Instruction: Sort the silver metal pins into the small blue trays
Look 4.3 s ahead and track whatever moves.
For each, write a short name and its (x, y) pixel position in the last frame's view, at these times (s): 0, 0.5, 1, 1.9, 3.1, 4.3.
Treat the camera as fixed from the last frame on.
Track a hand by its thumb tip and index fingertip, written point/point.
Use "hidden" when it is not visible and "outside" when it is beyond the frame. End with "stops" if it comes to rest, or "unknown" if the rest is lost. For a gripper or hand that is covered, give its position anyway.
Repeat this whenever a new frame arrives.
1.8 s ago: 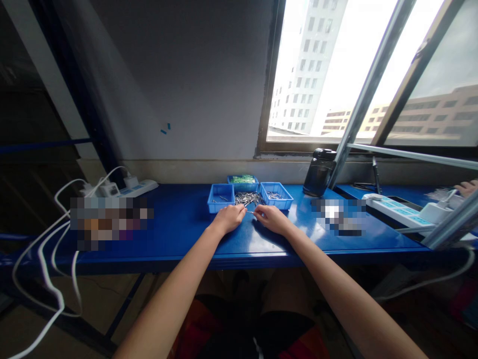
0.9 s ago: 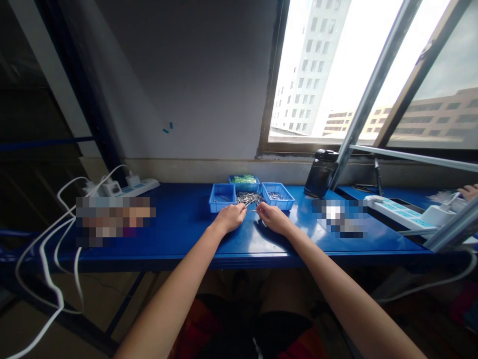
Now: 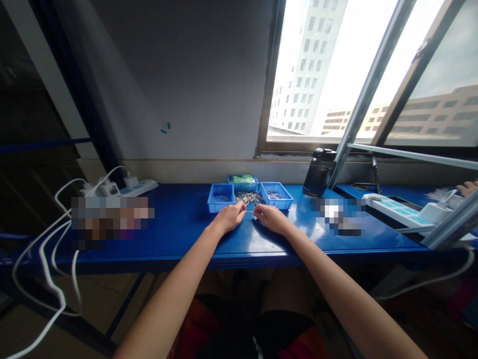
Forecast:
right hand: (256, 213)/(255, 215) (255, 215)/(255, 214) (255, 215)/(254, 217) (256, 214)/(253, 209) (254, 214)/(248, 206) (254, 214)/(253, 216)

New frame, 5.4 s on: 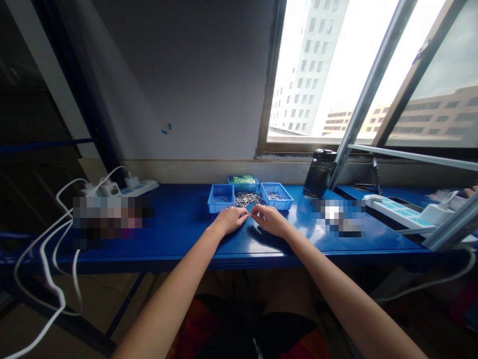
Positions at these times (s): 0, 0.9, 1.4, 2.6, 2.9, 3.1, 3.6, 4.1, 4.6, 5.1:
left hand: (248, 217)/(248, 217) (248, 214)/(247, 215) (246, 210)/(245, 205) (240, 214)/(240, 212) (241, 215)/(241, 215) (243, 215)/(243, 215) (244, 216)/(246, 214) stops
right hand: (253, 216)/(252, 216) (255, 212)/(253, 212) (254, 218)/(252, 218) (265, 205)/(262, 198) (261, 213)/(257, 213) (262, 212)/(261, 211) (260, 214)/(257, 213) (256, 218)/(250, 215) (256, 217)/(253, 218) (260, 213)/(262, 215)

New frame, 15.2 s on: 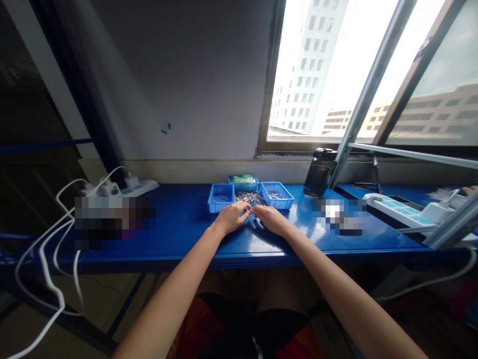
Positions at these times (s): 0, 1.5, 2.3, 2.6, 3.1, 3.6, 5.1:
left hand: (250, 213)/(252, 210) (250, 215)/(247, 214) stops

